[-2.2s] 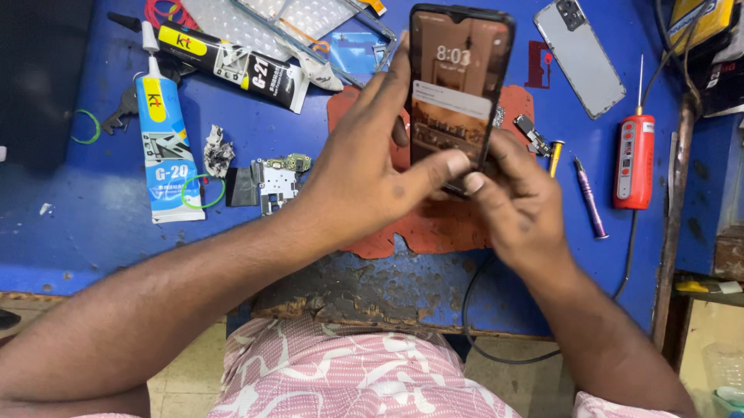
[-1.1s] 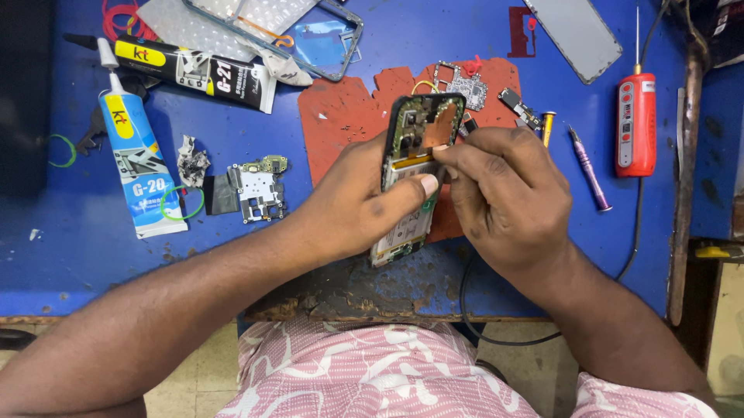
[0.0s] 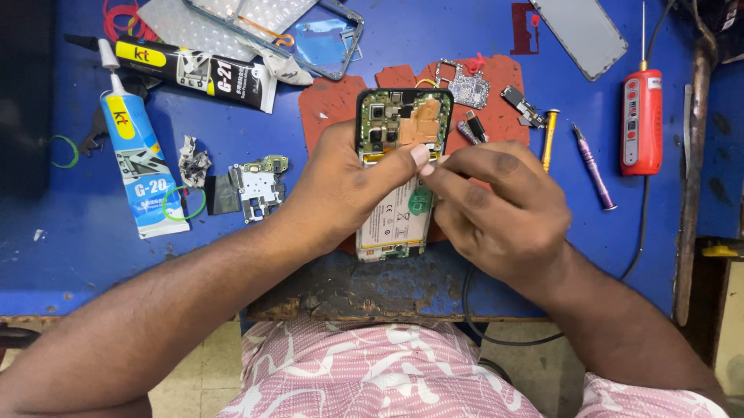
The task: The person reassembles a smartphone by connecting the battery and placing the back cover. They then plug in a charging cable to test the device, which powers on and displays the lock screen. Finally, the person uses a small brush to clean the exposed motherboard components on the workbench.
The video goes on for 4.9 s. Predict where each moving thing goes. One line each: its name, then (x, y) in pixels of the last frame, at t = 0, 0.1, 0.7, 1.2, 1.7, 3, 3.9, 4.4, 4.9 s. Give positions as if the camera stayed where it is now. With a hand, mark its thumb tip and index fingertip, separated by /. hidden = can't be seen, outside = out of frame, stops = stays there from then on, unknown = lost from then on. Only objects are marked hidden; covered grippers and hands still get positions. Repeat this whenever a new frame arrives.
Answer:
opened smartphone: (398, 174) (396, 171) (358, 134) (359, 137) (361, 137) (371, 127) (381, 136) (378, 118) (360, 83)
left hand: (422, 152)/(431, 156) (419, 151)/(427, 149) (380, 94)/(393, 82) (381, 98)/(393, 89) (382, 97)/(393, 88) (388, 95)/(399, 83) (395, 110)/(413, 95) (387, 95)/(403, 63) (328, 44)/outside
right hand: (447, 185)/(435, 170) (462, 167)/(446, 156) (417, 211)/(420, 208) (402, 238)/(405, 225) (407, 231)/(420, 224) (420, 185)/(447, 152) (436, 184)/(461, 146) (453, 160)/(474, 125) (457, 155)/(476, 103)

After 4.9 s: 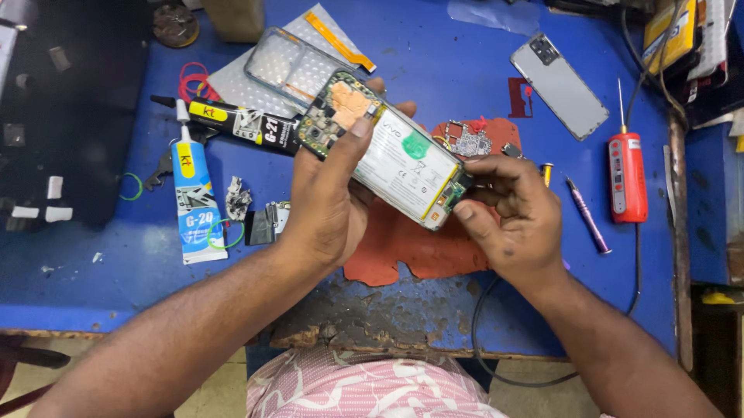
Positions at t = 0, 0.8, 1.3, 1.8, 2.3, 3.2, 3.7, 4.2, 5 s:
opened smartphone: (384, 149) (399, 163) (450, 149) (444, 147) (460, 175) (399, 244) (439, 245) stops
orange flex ribbon cable: (338, 43) (338, 43) (338, 43) (338, 43) (338, 43) (347, 59) (337, 64) (413, 92) (433, 215)
left hand: (363, 122)/(376, 85) (396, 155)/(393, 109) (416, 160)/(408, 138) (420, 157)/(423, 128) (430, 176)/(441, 148) (325, 41)/(332, 34) (315, 34)/(322, 25) (356, 90)/(381, 77) (411, 212)/(416, 198)
right hand: (462, 206)/(476, 165) (423, 235)/(471, 180) (526, 189)/(439, 184) (511, 181)/(430, 184) (515, 210)/(436, 181) (419, 287)/(413, 224) (456, 211)/(466, 183) (510, 161)/(522, 129) (479, 200)/(465, 185)

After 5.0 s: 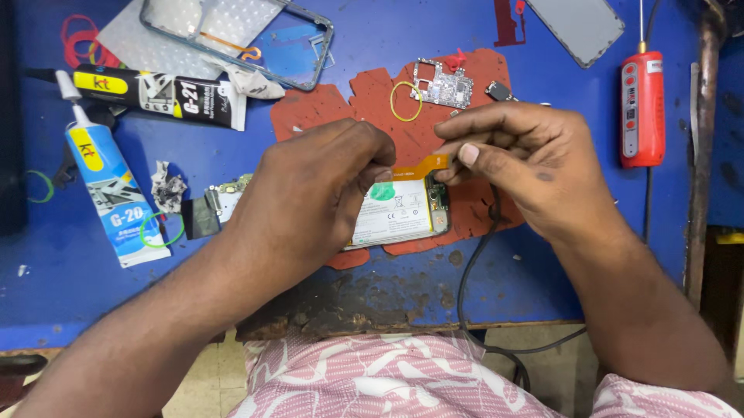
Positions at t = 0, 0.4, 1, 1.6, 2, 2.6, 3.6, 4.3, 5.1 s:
orange flex ribbon cable: (409, 172) (412, 176) (418, 175) (423, 174) (409, 188) (410, 182) hidden hidden (424, 197)
purple toothbrush: (500, 172) (500, 172) (500, 172) (500, 172) (500, 172) (481, 172) (454, 210) (449, 219) (524, 174)
left hand: (376, 176)/(380, 159) (378, 180)/(382, 161) (395, 219)/(427, 184) (384, 213)/(419, 178) (388, 223)/(421, 190) (388, 221)/(409, 189) (397, 227)/(415, 189) (394, 225)/(414, 189) (402, 221)/(426, 198)
right hand: (466, 149)/(448, 130) (462, 159)/(445, 141) (480, 121)/(481, 108) (511, 128)/(506, 114) (525, 165)/(533, 143) (492, 194)/(508, 171) (472, 262)/(464, 223) (469, 280)/(452, 230) (539, 178)/(539, 154)

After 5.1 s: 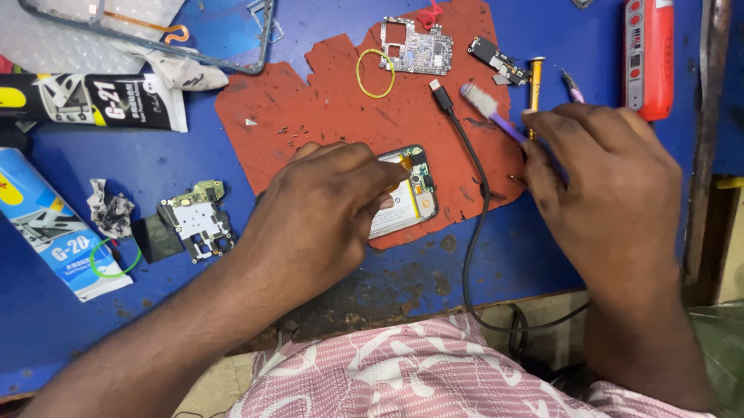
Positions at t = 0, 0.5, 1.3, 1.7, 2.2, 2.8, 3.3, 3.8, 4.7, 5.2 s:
orange flex ribbon cable: (399, 174) (394, 168) (391, 170) (370, 186) (364, 189) (380, 176) (332, 189) (320, 192) (320, 181) (320, 181)
left hand: (375, 203)/(401, 176) (368, 202)/(398, 174) (372, 199)/(403, 160) (384, 200)/(401, 156) (399, 188)/(392, 152) (359, 165)/(369, 150) (237, 219)/(235, 182) (318, 253)/(308, 208) (327, 236)/(308, 193) (327, 238)/(308, 195)
right hand: (532, 143)/(534, 114) (437, 199)/(415, 167) (427, 193)/(409, 160) (430, 188)/(412, 159) (439, 176)/(416, 153) (436, 175)/(414, 155) (354, 200)/(348, 183) (351, 199)/(327, 190) (355, 190)/(324, 174) (353, 193)/(322, 173)

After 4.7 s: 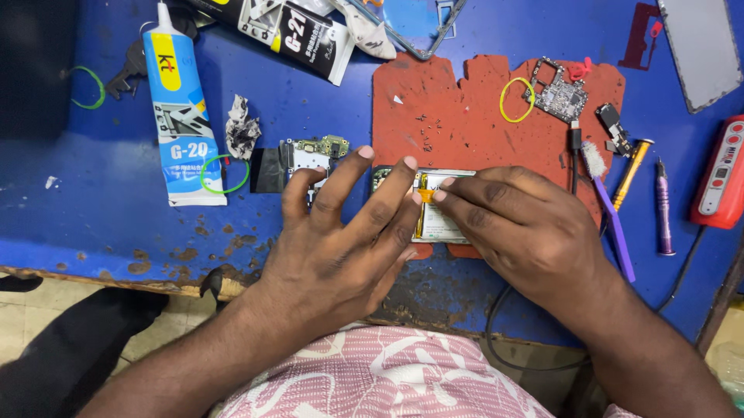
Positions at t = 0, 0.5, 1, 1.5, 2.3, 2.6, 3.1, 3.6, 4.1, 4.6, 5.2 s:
opened smartphone: (430, 209) (430, 209) (430, 209) (430, 209) (454, 198) (449, 222) (456, 234) (457, 243) (459, 208) (623, 3) (546, 47)
orange flex ribbon cable: (428, 196) (428, 197) (432, 197) (480, 199) (494, 216) (490, 251) (501, 265) (502, 279) (493, 230) hidden hidden
black charging cable: (493, 311) (493, 311) (493, 311) (493, 311) (540, 329) (571, 361) (573, 359) (564, 366) (563, 388) (540, 305) (526, 276)
left hand: (408, 250)/(408, 203) (406, 251)/(407, 205) (413, 259)/(412, 207) (421, 254)/(416, 204) (451, 259)/(500, 198) (444, 281)/(476, 259) (448, 293)/(482, 274) (458, 306)/(477, 292) (476, 278)/(495, 164) outside (595, 52)/outside
right hand: (458, 216)/(440, 192) (458, 218)/(441, 191) (464, 229)/(446, 196) (703, 162)/(715, 149) (672, 239)/(690, 200) (602, 281)/(626, 265) (591, 283)/(605, 269) (581, 288)/(600, 278) (541, 277)/(541, 265) (623, 142)/(642, 83) (557, 158)/(574, 106)

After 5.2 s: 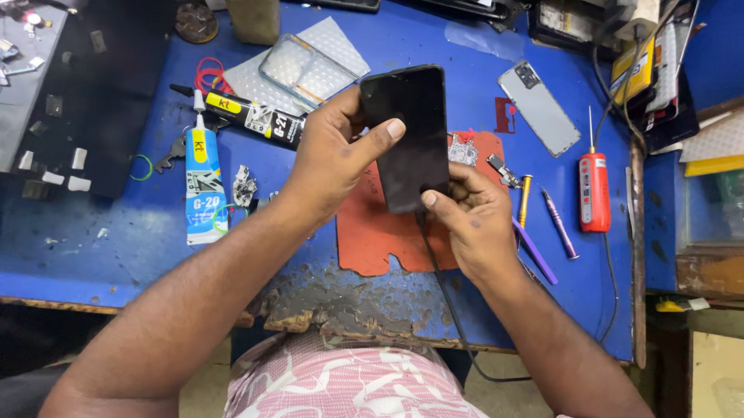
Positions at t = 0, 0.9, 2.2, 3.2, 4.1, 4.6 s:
opened smartphone: (409, 139) (403, 179) (398, 145) (400, 151) (399, 145) (400, 142)
black charging cable: (445, 296) (459, 315) (447, 301) (452, 307) (447, 299) (474, 342)
left hand: (401, 127)/(405, 104) (412, 177)/(409, 145) (386, 131)/(396, 110) (386, 127)/(392, 114) (386, 125)/(392, 115) (328, 94)/(379, 84)
right hand: (428, 196)/(430, 166) (445, 203)/(444, 200) (430, 199)/(424, 178) (435, 202)/(428, 182) (426, 203)/(423, 184) (428, 200)/(429, 186)

